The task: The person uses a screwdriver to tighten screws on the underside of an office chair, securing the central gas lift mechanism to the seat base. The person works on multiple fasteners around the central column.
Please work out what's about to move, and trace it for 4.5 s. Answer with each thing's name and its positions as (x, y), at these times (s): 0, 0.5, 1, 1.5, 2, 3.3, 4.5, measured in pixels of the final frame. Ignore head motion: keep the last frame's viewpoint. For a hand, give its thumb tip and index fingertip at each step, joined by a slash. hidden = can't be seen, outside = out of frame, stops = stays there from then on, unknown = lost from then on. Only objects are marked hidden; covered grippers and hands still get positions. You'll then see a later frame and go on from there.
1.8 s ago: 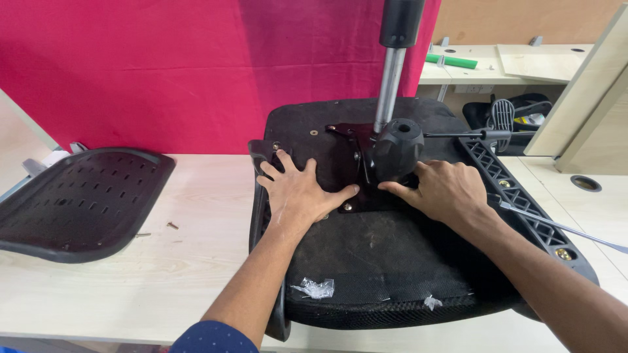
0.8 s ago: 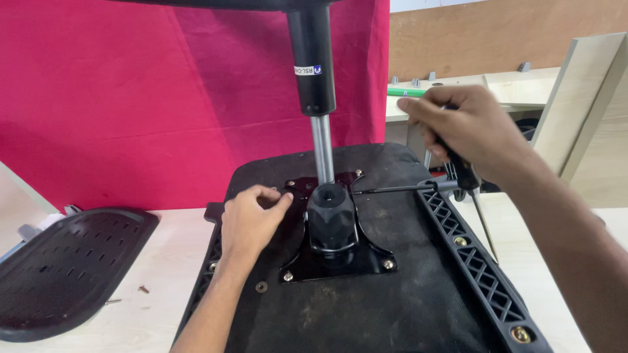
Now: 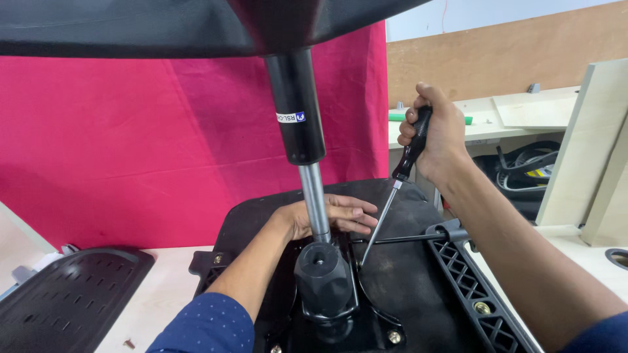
black-handled screwdriver: (401, 175) (405, 171) (376, 139) (360, 138) (358, 140) (360, 148) (371, 148)
left hand: (359, 211)/(372, 210) (372, 227)/(383, 219) (364, 198)/(368, 195) (360, 185)/(360, 183) (361, 201)/(365, 197) (361, 201)/(365, 205) (364, 204)/(368, 207)
right hand: (421, 85)/(422, 104) (434, 101)/(429, 108) (383, 85)/(390, 66) (360, 90)/(359, 68) (355, 95)/(354, 71) (362, 99)/(350, 80) (364, 106)/(385, 91)

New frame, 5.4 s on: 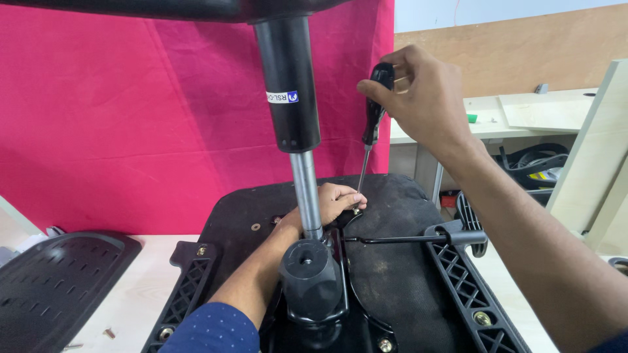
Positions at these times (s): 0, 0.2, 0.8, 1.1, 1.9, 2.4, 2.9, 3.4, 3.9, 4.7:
black-handled screwdriver: (370, 136) (359, 137) (361, 137) (355, 141) (360, 140) (359, 147) (371, 143) (354, 148) (358, 144) (364, 142)
left hand: (359, 196)/(361, 203) (358, 196)/(363, 201) (360, 199)/(360, 207) (359, 196)/(363, 203) (361, 193)/(364, 201) (361, 198)/(362, 204) (360, 197)/(363, 200) (359, 198)/(363, 203) (362, 196)/(364, 201) (361, 182)/(366, 188)
right hand: (362, 85)/(387, 61) (362, 82)/(350, 59) (362, 82)/(356, 63) (344, 97)/(363, 71) (360, 87)/(355, 62) (363, 106)/(365, 84) (380, 68)/(382, 71) (349, 82)/(345, 97) (355, 85)/(368, 97) (359, 70)/(359, 85)

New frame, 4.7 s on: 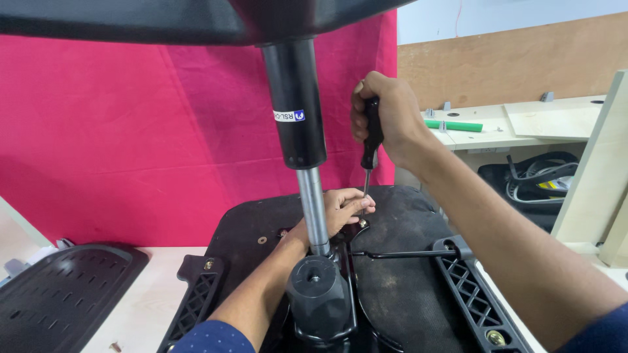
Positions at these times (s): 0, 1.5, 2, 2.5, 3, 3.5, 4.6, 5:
right hand: (364, 88)/(364, 103) (366, 73)/(359, 104) (356, 94)/(377, 108) (358, 83)/(368, 107) (367, 88)/(383, 114) (364, 93)/(364, 117) (372, 89)/(361, 102) (348, 89)/(368, 111)

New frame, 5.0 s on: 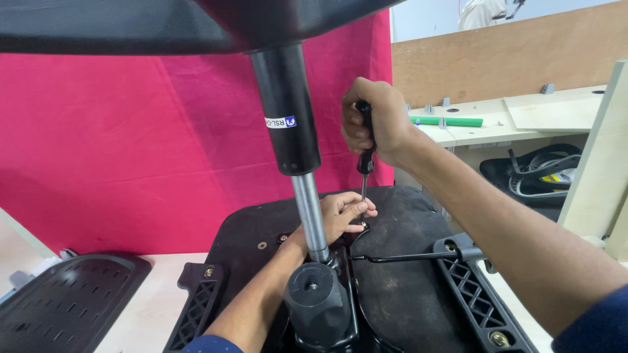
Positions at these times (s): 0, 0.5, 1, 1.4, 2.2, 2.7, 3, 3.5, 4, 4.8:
right hand: (350, 95)/(369, 116) (360, 88)/(377, 115) (360, 88)/(373, 115) (352, 87)/(354, 108) (347, 92)/(347, 106) (374, 84)/(385, 117) (359, 100)/(385, 117) (379, 84)/(378, 111) (354, 60)/(371, 113) (362, 93)/(367, 110)

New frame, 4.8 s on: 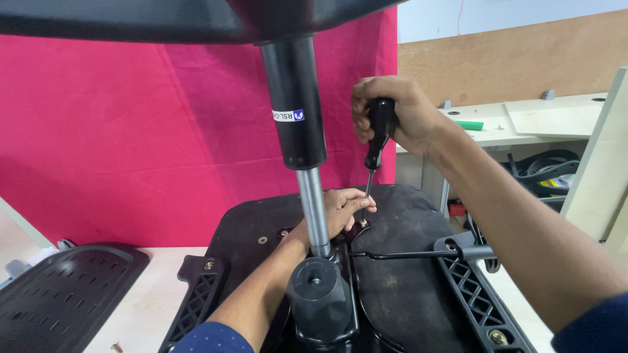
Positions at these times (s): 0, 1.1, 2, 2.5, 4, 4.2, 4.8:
right hand: (363, 87)/(367, 104) (367, 76)/(377, 99) (348, 74)/(381, 97) (358, 76)/(363, 89) (366, 59)/(373, 88) (377, 55)/(373, 86) (364, 80)/(389, 90)

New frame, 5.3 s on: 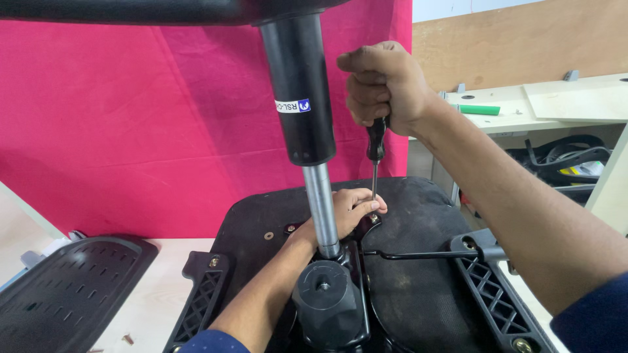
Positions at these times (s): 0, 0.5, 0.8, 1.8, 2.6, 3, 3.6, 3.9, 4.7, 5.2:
black-handled screwdriver: (376, 149) (397, 149) (396, 146) (374, 146) (381, 146) (379, 146) (379, 151) (378, 152) (379, 155) (369, 157)
right hand: (350, 57)/(389, 80) (410, 41)/(406, 77) (390, 46)/(408, 73) (362, 53)/(370, 83) (367, 69)/(397, 86) (363, 56)/(388, 83) (374, 53)/(365, 92) (355, 79)/(396, 97) (383, 39)/(383, 96) (363, 77)/(386, 102)

